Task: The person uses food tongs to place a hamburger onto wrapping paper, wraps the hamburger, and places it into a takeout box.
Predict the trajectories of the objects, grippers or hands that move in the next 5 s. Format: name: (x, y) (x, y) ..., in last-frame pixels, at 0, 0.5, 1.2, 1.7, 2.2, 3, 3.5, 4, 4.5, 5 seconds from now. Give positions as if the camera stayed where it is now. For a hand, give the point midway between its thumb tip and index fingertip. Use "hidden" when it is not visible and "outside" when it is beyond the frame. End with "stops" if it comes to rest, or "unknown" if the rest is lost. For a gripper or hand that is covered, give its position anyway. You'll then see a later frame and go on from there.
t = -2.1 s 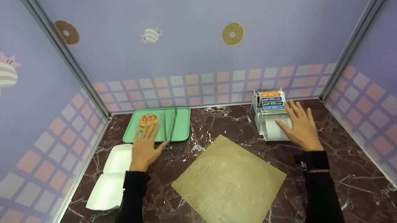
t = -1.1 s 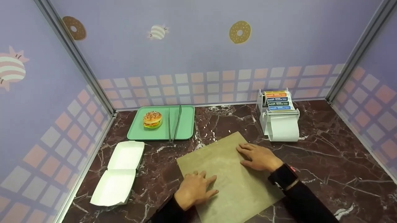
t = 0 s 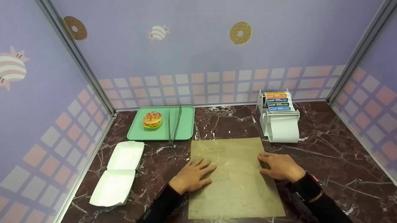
metal food tongs: (174, 125) (174, 125) (174, 125) (174, 124) (179, 125) (179, 122) (162, 113) (151, 98) (203, 103) (237, 120)
left hand: (212, 171) (210, 169) (172, 130) (170, 134) (171, 132) (170, 127) (154, 124) (154, 115) (203, 127) (232, 147)
right hand: (256, 162) (257, 161) (260, 153) (259, 153) (259, 154) (260, 154) (261, 155) (260, 154) (257, 118) (247, 120)

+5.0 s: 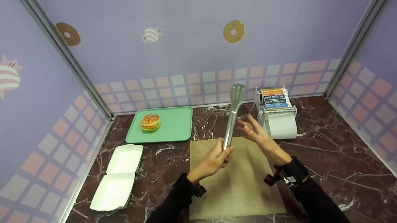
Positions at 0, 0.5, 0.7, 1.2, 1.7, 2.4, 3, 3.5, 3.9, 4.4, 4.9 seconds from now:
metal food tongs: (233, 118) (246, 127) (248, 125) (269, 119) (268, 120) (262, 119) (261, 119) (260, 121) (259, 120) (258, 121) (237, 110)
green plastic tray: (160, 125) (160, 125) (160, 125) (160, 125) (160, 125) (159, 125) (172, 124) (181, 123) stops
sesame bun hamburger: (150, 122) (150, 122) (150, 122) (150, 122) (150, 122) (150, 122) (162, 122) (171, 121) (174, 121) stops
left hand: (230, 146) (239, 150) (238, 150) (210, 164) (202, 178) (166, 138) (179, 136) (191, 139) (194, 140) (191, 135) (180, 145)
right hand: (244, 118) (232, 128) (237, 123) (265, 114) (267, 117) (262, 120) (259, 118) (258, 120) (258, 120) (256, 119) (231, 104)

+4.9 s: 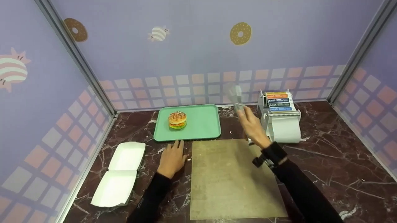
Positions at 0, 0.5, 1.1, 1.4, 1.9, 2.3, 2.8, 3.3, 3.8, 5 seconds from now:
metal food tongs: (241, 111) (202, 121) (195, 121) (196, 122) (196, 123) (198, 123) (201, 124) (206, 124) (219, 127) (270, 174)
sesame bun hamburger: (177, 120) (177, 120) (177, 120) (177, 120) (177, 120) (179, 119) (179, 119) (183, 119) (195, 121) (233, 167)
right hand: (236, 106) (197, 114) (191, 116) (192, 117) (192, 119) (193, 120) (197, 123) (203, 125) (216, 127) (268, 176)

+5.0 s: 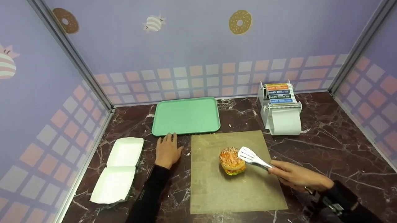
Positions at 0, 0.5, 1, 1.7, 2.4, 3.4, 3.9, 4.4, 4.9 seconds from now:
metal food tongs: (270, 167) (271, 170) (275, 168) (277, 169) (286, 173) (284, 169) (284, 168) (276, 168) (274, 168)
sesame bun hamburger: (233, 161) (232, 166) (236, 165) (239, 166) (245, 169) (244, 170) (245, 165) (238, 165) (237, 164)
left hand: (176, 137) (177, 137) (176, 137) (202, 150) unknown
right hand: (268, 170) (267, 168) (274, 161) (277, 164) (285, 167) (282, 166) (282, 168) (274, 168) (273, 168)

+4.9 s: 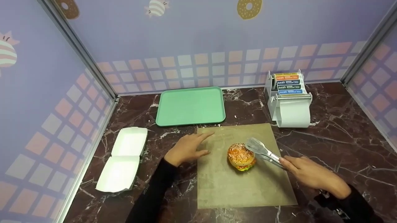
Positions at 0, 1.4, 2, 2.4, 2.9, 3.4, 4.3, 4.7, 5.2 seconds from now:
metal food tongs: (280, 162) (277, 152) (277, 148) (276, 146) (277, 144) (273, 148) (272, 153) (273, 150) (277, 119)
sesame bun hamburger: (241, 157) (246, 147) (246, 145) (245, 145) (244, 145) (242, 151) (240, 156) stops
left hand: (210, 140) (206, 149) stops
right hand: (279, 161) (273, 149) (273, 142) (272, 142) (274, 140) (272, 143) (268, 147) (270, 144) (279, 123)

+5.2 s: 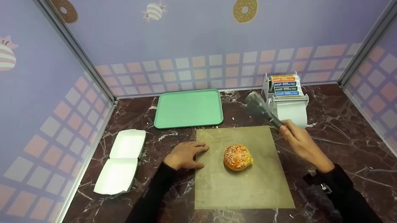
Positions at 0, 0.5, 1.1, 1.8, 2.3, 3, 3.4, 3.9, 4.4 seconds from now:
metal food tongs: (274, 120) (279, 110) (264, 128) (246, 129) (218, 116) (173, 112) (160, 111) (152, 112) (159, 116)
left hand: (204, 154) (206, 151) (238, 149) (228, 150) (203, 135) (162, 130) (150, 130) (143, 130) (149, 131)
right hand: (276, 125) (275, 115) (254, 124) (251, 134) (264, 146) unknown

